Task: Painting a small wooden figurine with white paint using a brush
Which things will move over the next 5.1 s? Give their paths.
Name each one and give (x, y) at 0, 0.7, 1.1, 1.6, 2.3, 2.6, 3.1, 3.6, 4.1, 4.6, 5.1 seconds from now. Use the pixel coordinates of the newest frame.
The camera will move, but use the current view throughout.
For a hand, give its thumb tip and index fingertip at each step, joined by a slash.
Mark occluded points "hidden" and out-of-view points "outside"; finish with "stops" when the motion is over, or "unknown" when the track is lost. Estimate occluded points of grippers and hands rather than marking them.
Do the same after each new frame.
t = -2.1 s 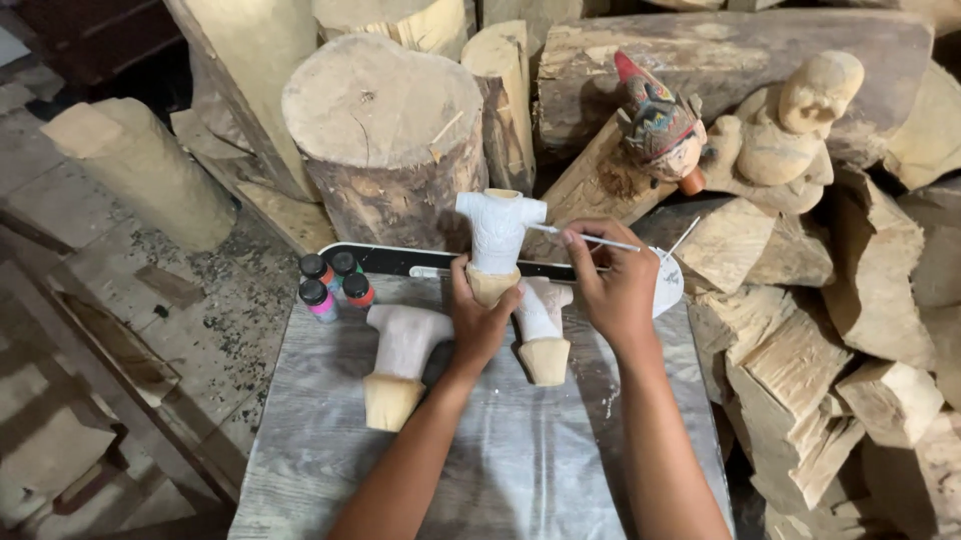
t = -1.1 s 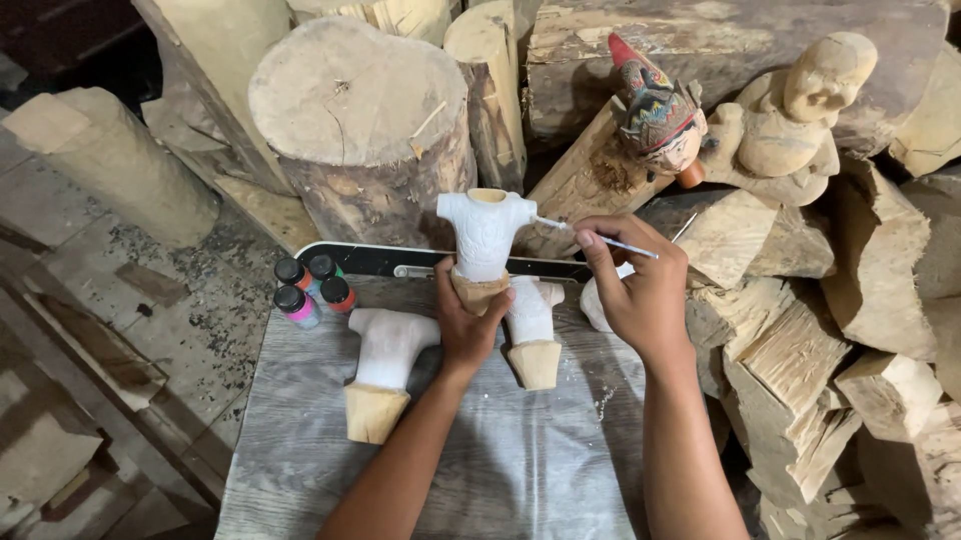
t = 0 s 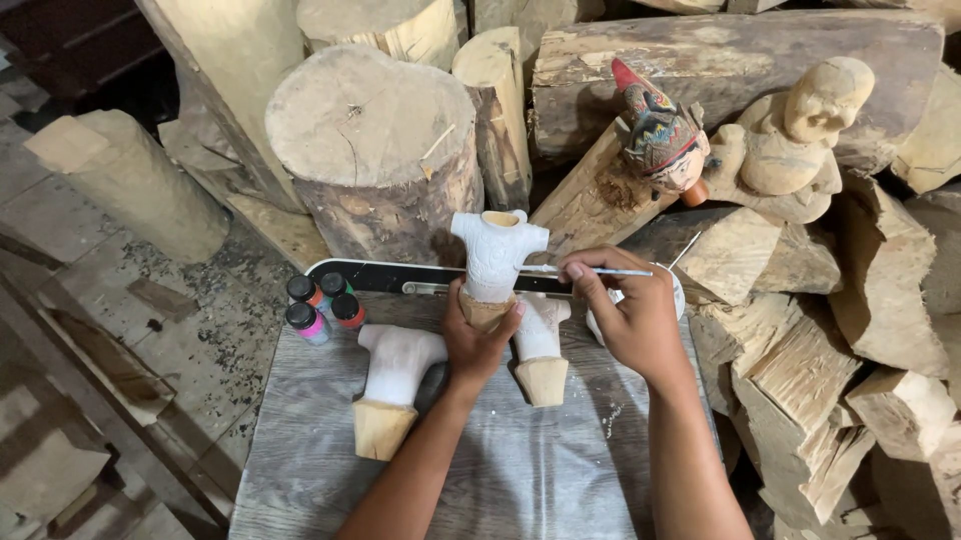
thin paintbrush: (587, 270) (656, 284) (675, 258) (578, 273) (557, 293) (551, 293) (552, 292) (609, 266) (656, 291) (674, 256) (593, 277)
right hand: (574, 259)/(562, 265) (641, 296)/(644, 302) (665, 249)/(665, 254) (562, 267)/(550, 264) (540, 284)/(528, 282) (533, 285)/(523, 283) (530, 284)/(521, 279) (592, 265)/(585, 264) (643, 308)/(644, 321) (662, 244)/(653, 244) (573, 267)/(563, 268)

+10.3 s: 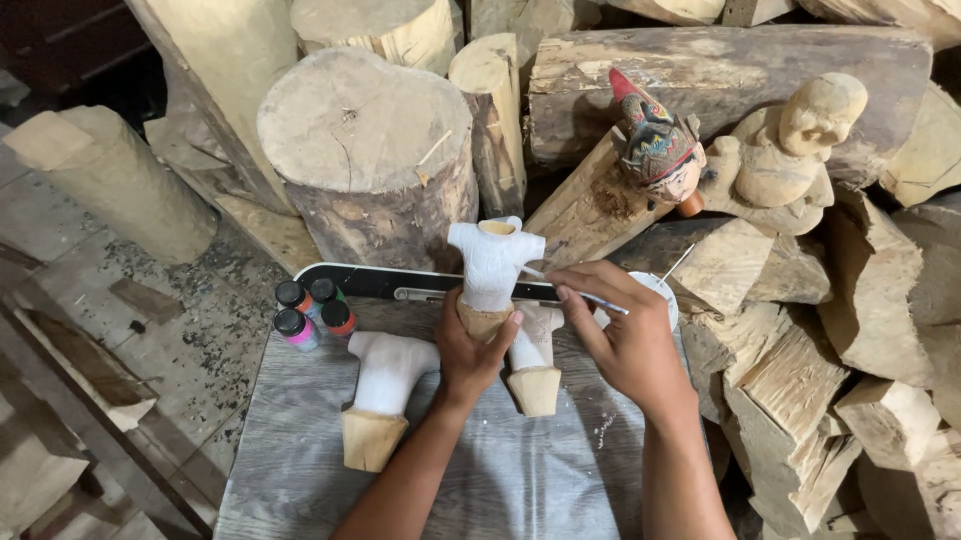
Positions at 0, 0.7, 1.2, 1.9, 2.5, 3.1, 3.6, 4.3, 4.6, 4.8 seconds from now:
thin paintbrush: (575, 291) (582, 289) (592, 286) (597, 269) (585, 285) (591, 283) (597, 277) (617, 268) (606, 275) (604, 281)
right hand: (561, 286)/(544, 277) (570, 283)/(550, 274) (582, 279)/(564, 275) (589, 265)/(574, 254) (574, 278)/(555, 274) (573, 275)/(557, 266) (581, 269)/(564, 260) (614, 261)/(588, 268) (597, 266)/(575, 271) (581, 270)/(560, 267)

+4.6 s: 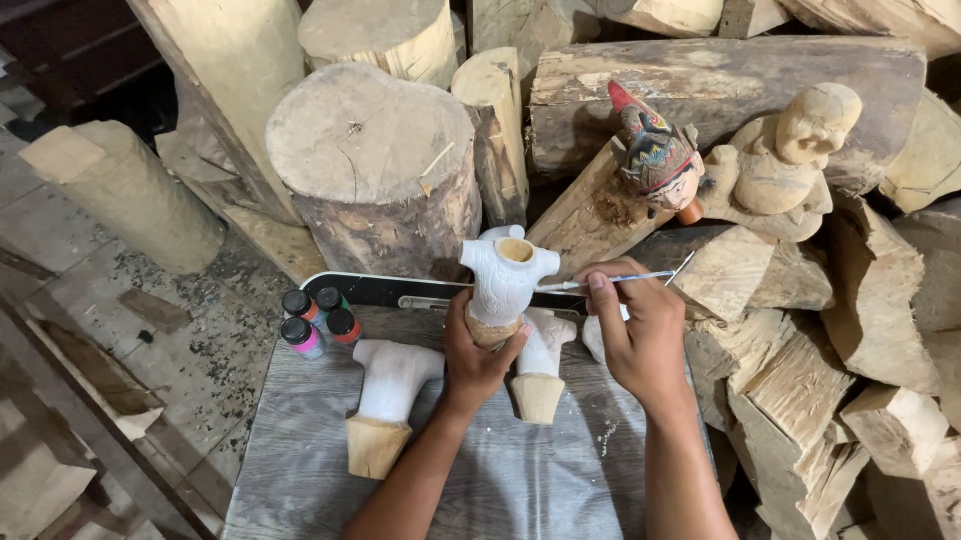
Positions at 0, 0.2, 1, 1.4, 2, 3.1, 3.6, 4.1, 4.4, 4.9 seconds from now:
white-painted wooden torso figurine: (503, 288) (504, 286) (498, 284) (495, 285) (495, 286) (492, 284) (478, 283) stops
thin paintbrush: (607, 280) (604, 286) (598, 285) (583, 294) (580, 297) (661, 281) (661, 300) (650, 303) stops
left hand: (526, 329)/(480, 291) (527, 330)/(480, 292) (522, 329)/(479, 293) (523, 327)/(479, 294) (520, 323)/(472, 292) (518, 324)/(467, 294) (514, 330)/(464, 296) (515, 326)/(463, 297) (490, 326)/(472, 303) (516, 328)/(470, 299)
right hand: (597, 271)/(576, 277) (581, 276)/(560, 272) (577, 276)/(560, 269) (561, 283)/(545, 274) (559, 287)/(541, 276) (625, 273)/(619, 269) (644, 313)/(648, 314) stops

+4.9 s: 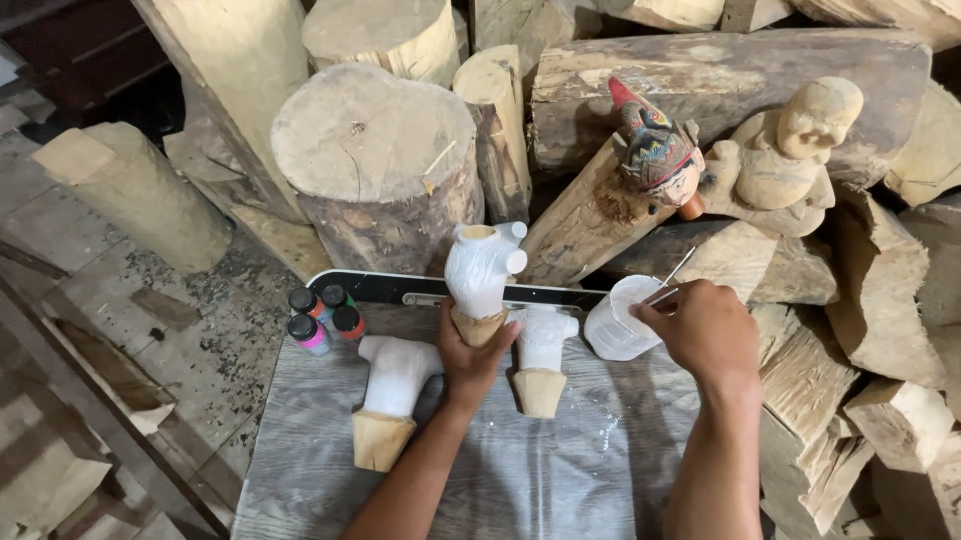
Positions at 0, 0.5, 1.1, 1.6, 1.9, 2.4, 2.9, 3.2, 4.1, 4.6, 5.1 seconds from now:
thin paintbrush: (656, 299) (663, 287) (655, 294) (708, 262) (626, 278) (576, 315) (567, 318) (561, 296) (695, 271) (651, 298) (609, 280)
left hand: (522, 326)/(476, 297) (504, 318)/(470, 293) (513, 320)/(485, 290) (502, 322)/(493, 304) (502, 328)/(495, 314) (505, 324)/(510, 325) (494, 319)/(506, 322) (499, 314)/(499, 314) (504, 307)/(498, 304) (506, 302)/(496, 303) (514, 305)/(498, 302)
right hand: (649, 314)/(657, 319) (649, 295)/(656, 298) (646, 301)/(655, 305) (686, 259)/(691, 279) (616, 279)/(605, 270) (561, 312)/(542, 311) (548, 318)/(531, 317) (553, 295)/(532, 289) (669, 271)/(668, 279) (639, 312)/(642, 315) (600, 273)/(589, 275)

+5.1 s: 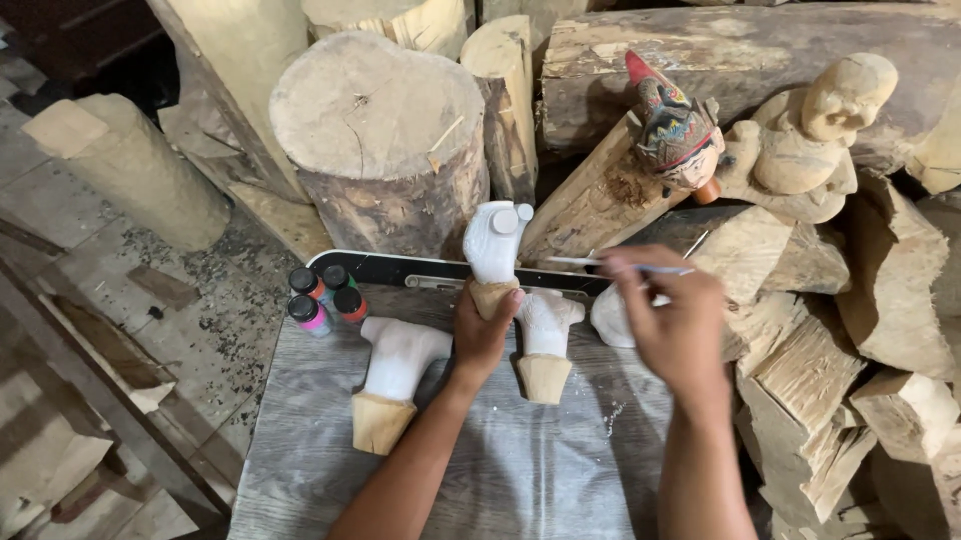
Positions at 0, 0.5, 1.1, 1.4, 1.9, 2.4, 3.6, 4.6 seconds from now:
thin paintbrush: (620, 266) (561, 288) (558, 276) (551, 295) (560, 281) (556, 279) (558, 281) (549, 289)
right hand: (611, 258)/(599, 260) (551, 285)/(533, 278) (549, 278)/(530, 263) (540, 293)/(523, 286) (545, 279)/(527, 267) (545, 280)/(526, 267) (546, 278)/(529, 267) (532, 281)/(512, 269)

